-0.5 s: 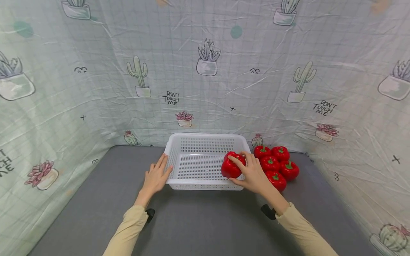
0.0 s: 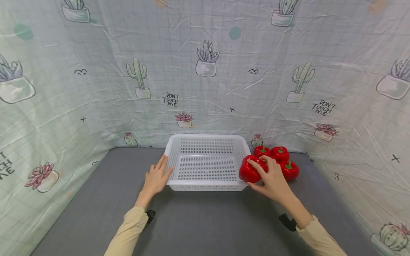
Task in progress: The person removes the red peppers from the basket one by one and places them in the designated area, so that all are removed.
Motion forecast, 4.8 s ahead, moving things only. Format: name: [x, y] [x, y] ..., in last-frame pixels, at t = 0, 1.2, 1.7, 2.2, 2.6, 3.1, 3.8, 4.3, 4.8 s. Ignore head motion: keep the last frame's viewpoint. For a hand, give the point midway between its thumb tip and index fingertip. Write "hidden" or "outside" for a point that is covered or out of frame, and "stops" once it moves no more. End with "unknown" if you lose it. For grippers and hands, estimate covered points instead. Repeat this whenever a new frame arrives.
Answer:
red bell pepper: [251, 169] [301, 173] [303, 177] [298, 182] [296, 184] [294, 183] [295, 184] [294, 185] hidden
right hand: [249, 174] [298, 174] [296, 177] [293, 183] [290, 185] stops

